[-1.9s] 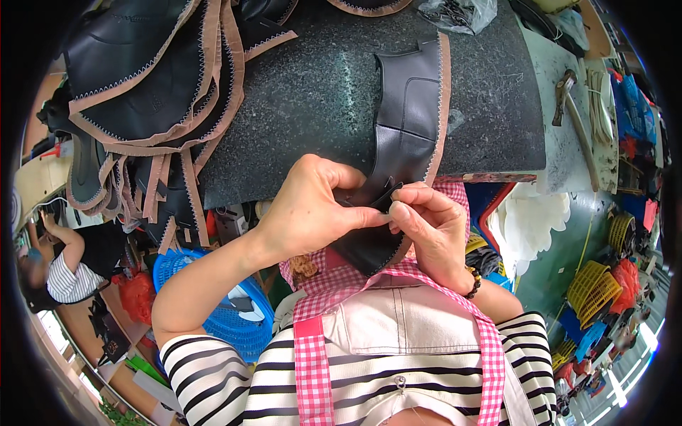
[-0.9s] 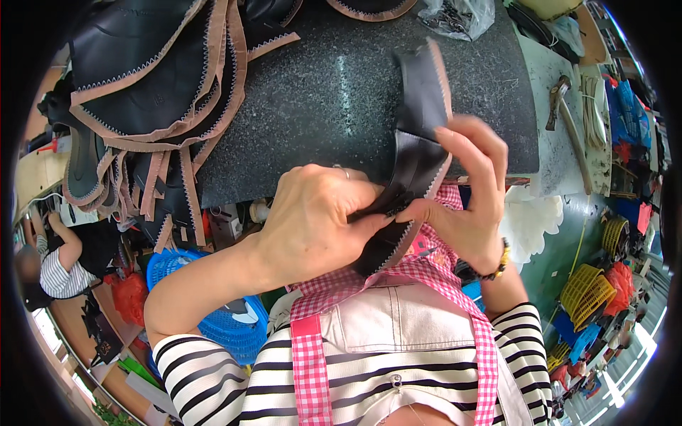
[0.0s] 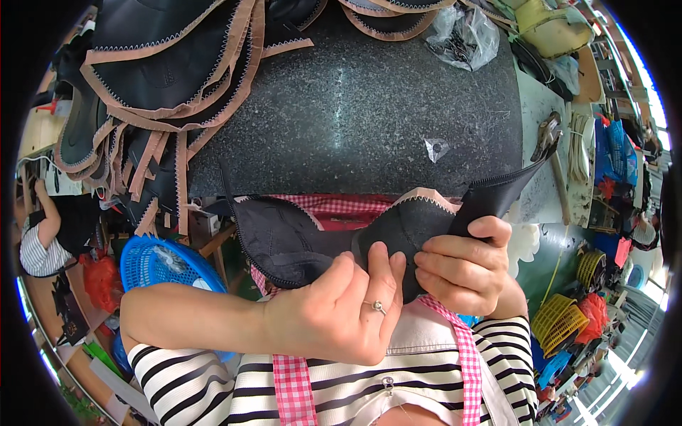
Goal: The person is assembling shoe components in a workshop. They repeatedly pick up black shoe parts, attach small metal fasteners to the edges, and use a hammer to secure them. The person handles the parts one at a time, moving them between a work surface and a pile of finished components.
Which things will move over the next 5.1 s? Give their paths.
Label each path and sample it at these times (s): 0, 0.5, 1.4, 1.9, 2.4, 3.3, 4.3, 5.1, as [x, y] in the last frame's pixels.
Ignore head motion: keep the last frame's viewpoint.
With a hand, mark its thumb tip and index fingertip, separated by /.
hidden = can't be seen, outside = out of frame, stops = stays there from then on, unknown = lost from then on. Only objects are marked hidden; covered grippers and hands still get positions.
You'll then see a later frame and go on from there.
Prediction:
black shoe upper with tan trim: [400, 234] [393, 132] [351, 119] [356, 129] [358, 128] [347, 127] [356, 118] [359, 122]
claw hammer with wooden handle: [554, 154] [554, 154] [453, 166] [425, 234] [404, 230] [423, 124] [424, 205] [412, 203]
left hand: [368, 283]/[385, 255] [388, 166]/[402, 142] [349, 178]/[376, 154] [357, 183]/[382, 159] [357, 174]/[366, 161] [354, 183]/[365, 162] [355, 169]/[363, 151] [355, 148]/[353, 141]
right hand: [427, 278]/[430, 276] [601, 178]/[603, 171] [437, 179]/[427, 168] [412, 229]/[421, 211] [408, 232]/[413, 219] [405, 145]/[401, 134] [415, 222]/[424, 196] [404, 209]/[419, 199]

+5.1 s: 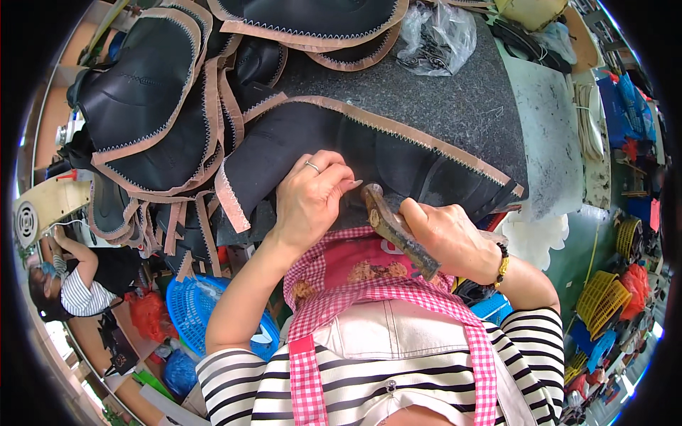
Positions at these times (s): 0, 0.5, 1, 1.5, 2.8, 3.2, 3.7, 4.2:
black shoe upper with tan trim: [352, 154] [347, 149] [360, 153] [369, 142] outside outside stops
claw hammer with wooden handle: [410, 226] [409, 228] [389, 240] [425, 222] [557, 142] stops
small metal fastener: hidden hidden hidden hidden hidden [432, 64] [424, 128] [392, 247]
left hand: [350, 183]/[346, 178] [337, 213]/[343, 184] [346, 217]/[352, 189] [364, 211]/[357, 186] outside [393, 113]/[393, 91] [404, 137]/[403, 129] [367, 253]/[376, 244]
right hand: [404, 232]/[417, 222] [407, 229]/[419, 223] [403, 238]/[404, 234] [403, 221]/[417, 212] [481, 85]/[478, 73] [438, 71]/[442, 64] [425, 141]/[422, 126] [402, 243]/[398, 230]

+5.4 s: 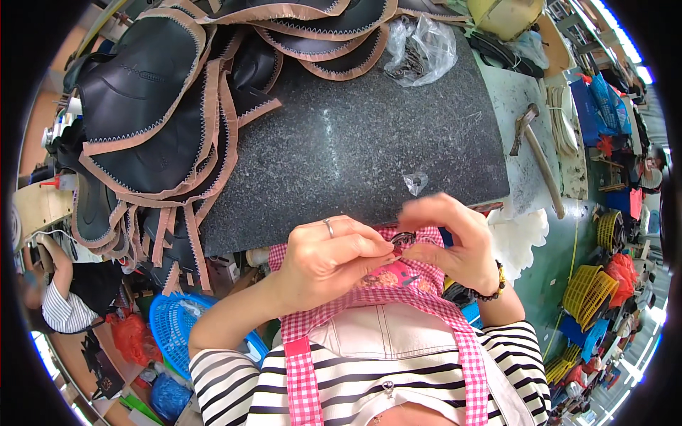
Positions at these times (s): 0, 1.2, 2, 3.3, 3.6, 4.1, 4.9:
black shoe upper with tan trim: [139, 85] [139, 85] [139, 85] [145, 180] [283, 190] [295, 207] [304, 218]
small metal fastener: [402, 241] [385, 215] [382, 236] [525, 183] [337, 190] [316, 213] [327, 212]
left hand: [382, 260]/[385, 249] [378, 227]/[381, 199] [377, 250]/[375, 226] unknown
right hand: [409, 245]/[406, 229] [401, 237]/[404, 225] [396, 240]/[400, 228] [497, 185]/[498, 171] [352, 188]/[328, 179] [328, 213]/[316, 204] [338, 216]/[330, 195]

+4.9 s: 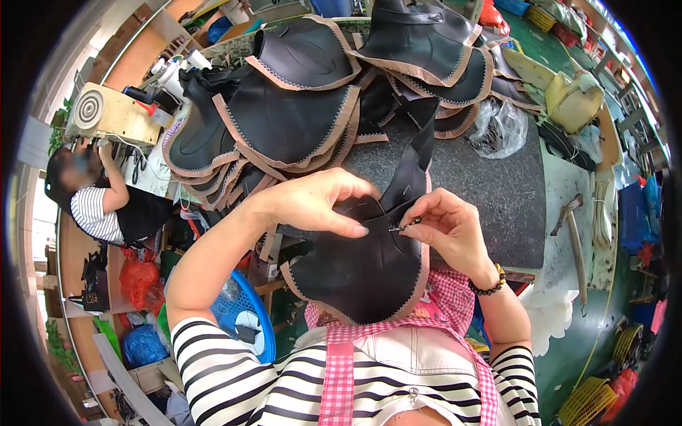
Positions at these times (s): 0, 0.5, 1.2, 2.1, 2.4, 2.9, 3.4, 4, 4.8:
black shoe upper with tan trim: [373, 234] [392, 229] [402, 229] [415, 241] [419, 242] [420, 247] [426, 247] [431, 253] [439, 262]
small metal fastener: [403, 226] [397, 240] [408, 256] [414, 276] [416, 275] [417, 279] [421, 279] [424, 284] [418, 297]
left hand: [366, 238]/[381, 219] [378, 249]/[379, 234] [388, 270]/[390, 251] [395, 287]/[399, 271] [400, 288]/[405, 273] [402, 290]/[408, 275] [404, 288]/[404, 277] [402, 298]/[404, 286] [404, 306]/[405, 294]
right hand: [409, 232]/[410, 213] [408, 243]/[410, 231] [409, 260]/[415, 246] [423, 282]/[427, 273] [425, 278]/[430, 269] [424, 282]/[428, 274] [427, 280]/[431, 271] [431, 290]/[435, 279] [424, 296]/[434, 290]

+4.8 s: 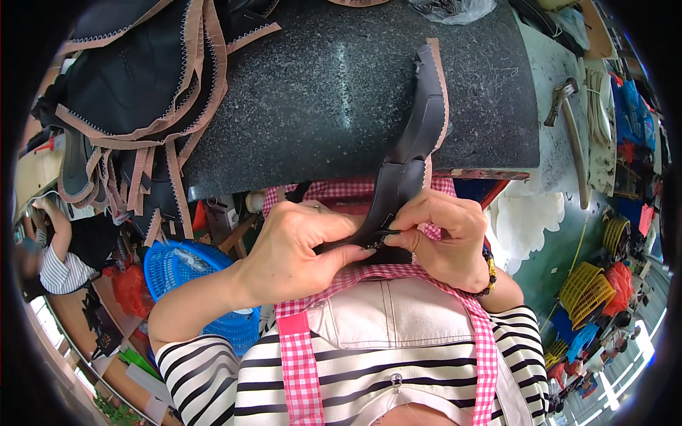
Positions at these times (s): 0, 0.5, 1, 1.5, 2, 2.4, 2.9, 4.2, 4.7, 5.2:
black shoe upper with tan trim: [400, 186] [359, 105] [338, 112] [335, 104] [344, 111] [359, 99] [349, 93] [360, 97] [355, 96] [349, 107]
claw hammer with wooden handle: [567, 115] [567, 115] [567, 115] [567, 115] [567, 115] [568, 111] [456, 116] [447, 167] [446, 126] [433, 106]
left hand: [365, 255]/[362, 240] [365, 157]/[380, 120] [345, 170]/[365, 139] [348, 167]/[367, 135] [352, 167]/[377, 135] [348, 162]/[374, 128] [350, 170]/[375, 134] [359, 168]/[371, 137] [357, 170]/[373, 138] [358, 177]/[374, 144]
right hand: [391, 233]/[402, 225] [482, 143]/[480, 125] [375, 132]/[405, 131] [378, 127]/[401, 127] [394, 127]/[410, 127] [562, 107]/[570, 101] [443, 131]/[437, 129] [446, 176]/[454, 167] [431, 147]/[419, 125] [419, 134]/[418, 118]

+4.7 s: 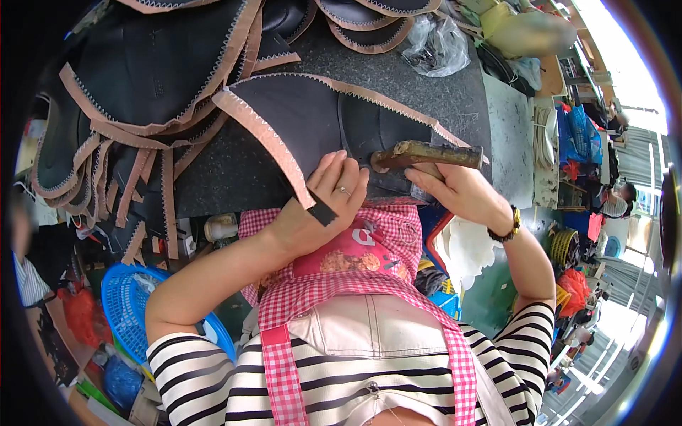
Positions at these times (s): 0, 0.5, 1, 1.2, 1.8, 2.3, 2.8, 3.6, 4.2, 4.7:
black shoe upper with tan trim: [341, 133] [334, 142] [334, 136] [346, 144] outside outside stops
black shoe upper with tan trim: outside outside outside outside outside outside outside [156, 7] stops
claw hammer with wooden handle: [428, 163] [419, 147] [429, 149] [494, 116] [512, 140] stops
small metal fastener: hidden hidden hidden hidden hidden [419, 91] [408, 81] [389, 191] [373, 217] [385, 236]
left hand: [344, 198]/[361, 171] [344, 205]/[361, 176] [347, 200]/[361, 175] [374, 197]/[402, 162] outside [412, 113]/[402, 87] [226, 10]/outside [372, 211]/[375, 194] [359, 248]/[366, 231] [378, 255]/[376, 234]
right hand: [414, 179]/[402, 161] [405, 169]/[403, 156] [416, 164]/[417, 151] [485, 115]/[491, 112] [425, 72]/[422, 67] [418, 99]/[419, 93] [409, 93]/[411, 92] [391, 189]/[390, 185] [381, 217]/[378, 211] [397, 243]/[395, 228]

